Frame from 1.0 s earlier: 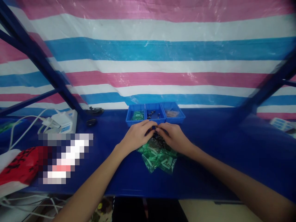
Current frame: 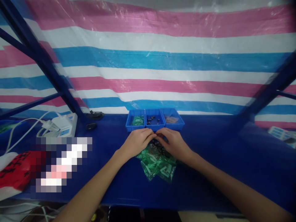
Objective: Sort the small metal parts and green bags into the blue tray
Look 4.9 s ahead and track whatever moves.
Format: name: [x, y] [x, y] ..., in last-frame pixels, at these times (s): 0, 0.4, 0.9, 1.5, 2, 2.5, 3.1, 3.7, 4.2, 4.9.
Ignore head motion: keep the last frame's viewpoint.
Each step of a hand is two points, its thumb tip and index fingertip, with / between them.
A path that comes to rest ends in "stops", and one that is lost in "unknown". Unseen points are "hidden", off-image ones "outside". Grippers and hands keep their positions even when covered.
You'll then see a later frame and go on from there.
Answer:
small black metal part: [155, 134] [156, 134] [157, 118] hidden hidden hidden hidden hidden hidden hidden
clear bag of small brownish parts: hidden hidden hidden [154, 149] [154, 144] [152, 137] [153, 133] [158, 132] [158, 135] [157, 131]
left hand: [155, 135]/[154, 138] [154, 134]/[148, 140] [150, 135]/[149, 136] [155, 157]/[151, 145] [153, 142]/[150, 142] [153, 132]/[151, 132] [156, 137]/[153, 135] [154, 138]/[154, 126] [155, 141]/[153, 136] [154, 136]/[154, 137]
right hand: [157, 137]/[155, 136] [158, 135]/[157, 134] [159, 119]/[156, 117] [158, 140]/[155, 141] [159, 138]/[154, 138] [158, 137]/[156, 137] [159, 132]/[161, 137] [161, 132]/[167, 137] [161, 134]/[166, 139] [159, 131]/[164, 139]

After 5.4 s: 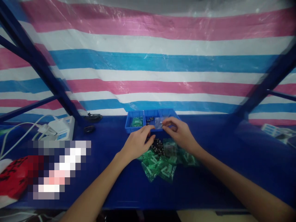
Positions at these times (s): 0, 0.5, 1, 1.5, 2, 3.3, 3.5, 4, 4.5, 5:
clear bag of small brownish parts: [159, 123] [169, 118] stops
small green bag: [170, 148] [170, 148] [170, 148] [170, 146] [168, 134] [156, 131] [155, 134] [154, 130] [155, 133] [156, 132]
left hand: [154, 136]/[155, 130] [147, 131]/[149, 129] [149, 134]/[151, 133] [151, 137]/[153, 136] [152, 137]/[155, 133] [156, 138]/[154, 125] [153, 138]/[156, 127] [151, 131]/[153, 124] [156, 140]/[160, 125] [156, 138]/[157, 127]
right hand: [164, 126]/[163, 124] [175, 118]/[172, 117] [168, 138]/[170, 138] [167, 140]/[164, 135] [166, 129]/[164, 126] [158, 131]/[159, 135] [158, 131]/[158, 127] [156, 134]/[160, 138] [159, 132]/[158, 137] [161, 130]/[159, 126]

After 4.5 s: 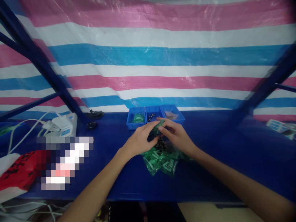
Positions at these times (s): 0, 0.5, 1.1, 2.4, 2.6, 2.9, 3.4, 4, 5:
small green bag: [157, 129] [158, 127] [143, 114] [138, 118] stops
left hand: [157, 135]/[162, 121] [157, 134]/[158, 122] [142, 121]/[140, 109] [151, 136]/[152, 133] [149, 136]/[150, 135] [153, 135]/[154, 133] [158, 136]/[157, 134] stops
right hand: [160, 128]/[160, 132] [162, 126]/[161, 122] [146, 112]/[145, 112] [159, 138]/[156, 139] [159, 138]/[156, 138] [161, 135]/[156, 134] [160, 135]/[159, 136] stops

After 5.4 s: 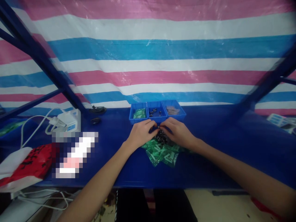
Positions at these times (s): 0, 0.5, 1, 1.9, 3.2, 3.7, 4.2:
small black metal part: [159, 126] [160, 113] hidden hidden hidden hidden hidden
left hand: [158, 129]/[155, 127] [153, 126]/[154, 125] [153, 129]/[155, 127] [154, 131]/[155, 130] [157, 127]/[158, 127] [157, 128]/[160, 127] [160, 129]/[157, 130]
right hand: [162, 127]/[160, 127] [161, 116]/[158, 115] [161, 130]/[160, 130] [161, 131]/[157, 131] [159, 130]/[159, 130] [159, 128]/[161, 130] [162, 126]/[160, 128]

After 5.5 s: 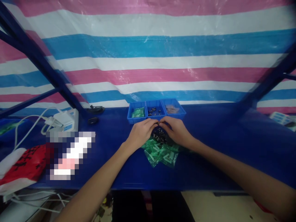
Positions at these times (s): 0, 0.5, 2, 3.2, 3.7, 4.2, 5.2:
left hand: [157, 126]/[159, 122] [156, 125]/[156, 128] [159, 129]/[157, 129] [163, 125]/[158, 128] [161, 124]/[163, 119] [162, 123]/[161, 122] [163, 124]/[161, 122]
right hand: [160, 124]/[160, 126] [159, 126]/[157, 126] [163, 130]/[163, 133] [164, 126]/[162, 127] [165, 123]/[164, 126] [164, 125]/[162, 124] [166, 124]/[163, 122]

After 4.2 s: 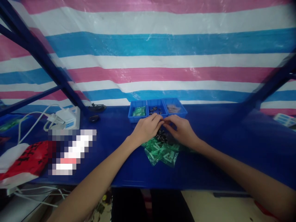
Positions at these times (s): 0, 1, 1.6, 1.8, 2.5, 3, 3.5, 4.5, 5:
small black metal part: [163, 121] [165, 120] [166, 118] [166, 119] [164, 122] [164, 120] [164, 121] [161, 110] hidden
left hand: [163, 122]/[162, 121] [164, 123]/[162, 121] [163, 123]/[165, 118] [163, 123]/[165, 118] [163, 122]/[162, 122] [161, 125]/[163, 121] [165, 125]/[161, 125] [158, 121]/[155, 123] [157, 124]/[158, 125]
right hand: [165, 124]/[163, 123] [166, 123]/[164, 121] [168, 120]/[166, 125] [167, 121]/[164, 123] [164, 125]/[165, 127] [166, 122]/[165, 121] [167, 121]/[164, 123] [163, 111]/[160, 111] [167, 139]/[170, 134]

